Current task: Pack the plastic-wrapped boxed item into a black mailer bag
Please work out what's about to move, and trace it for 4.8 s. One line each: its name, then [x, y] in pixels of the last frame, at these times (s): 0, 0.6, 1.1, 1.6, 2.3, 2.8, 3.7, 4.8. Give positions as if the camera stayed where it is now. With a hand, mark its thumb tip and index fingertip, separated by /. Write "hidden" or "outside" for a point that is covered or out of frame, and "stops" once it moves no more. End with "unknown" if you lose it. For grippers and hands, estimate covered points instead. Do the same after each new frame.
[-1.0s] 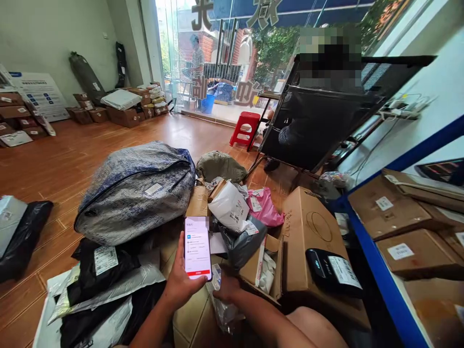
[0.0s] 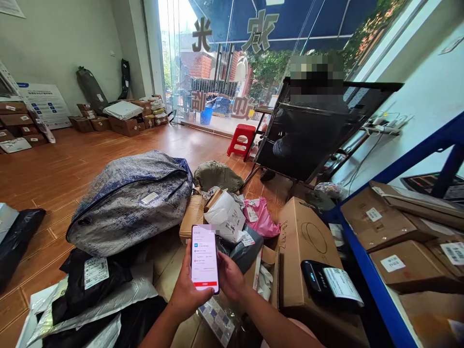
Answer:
smartphone: [204, 258] [214, 252] [219, 253] [220, 256] [214, 260] [215, 258] [216, 257] hidden
left hand: [216, 285]/[191, 240] [228, 277]/[200, 238] [223, 261]/[207, 237] [217, 261]/[208, 238] [207, 255]/[200, 244] [210, 272]/[202, 242] [210, 265]/[203, 243] [231, 271]/[222, 247]
right hand: [217, 250]/[204, 256] [228, 251]/[214, 244] [229, 276]/[219, 246] [230, 291]/[218, 251] [227, 296]/[213, 253] [226, 296]/[214, 252] [218, 288]/[219, 248] unknown

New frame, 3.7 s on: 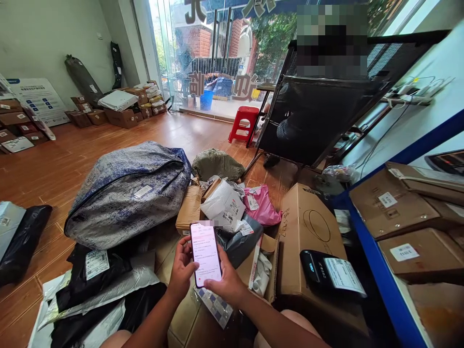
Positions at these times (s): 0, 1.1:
left hand: [198, 262]/[192, 238] [222, 265]/[214, 241]

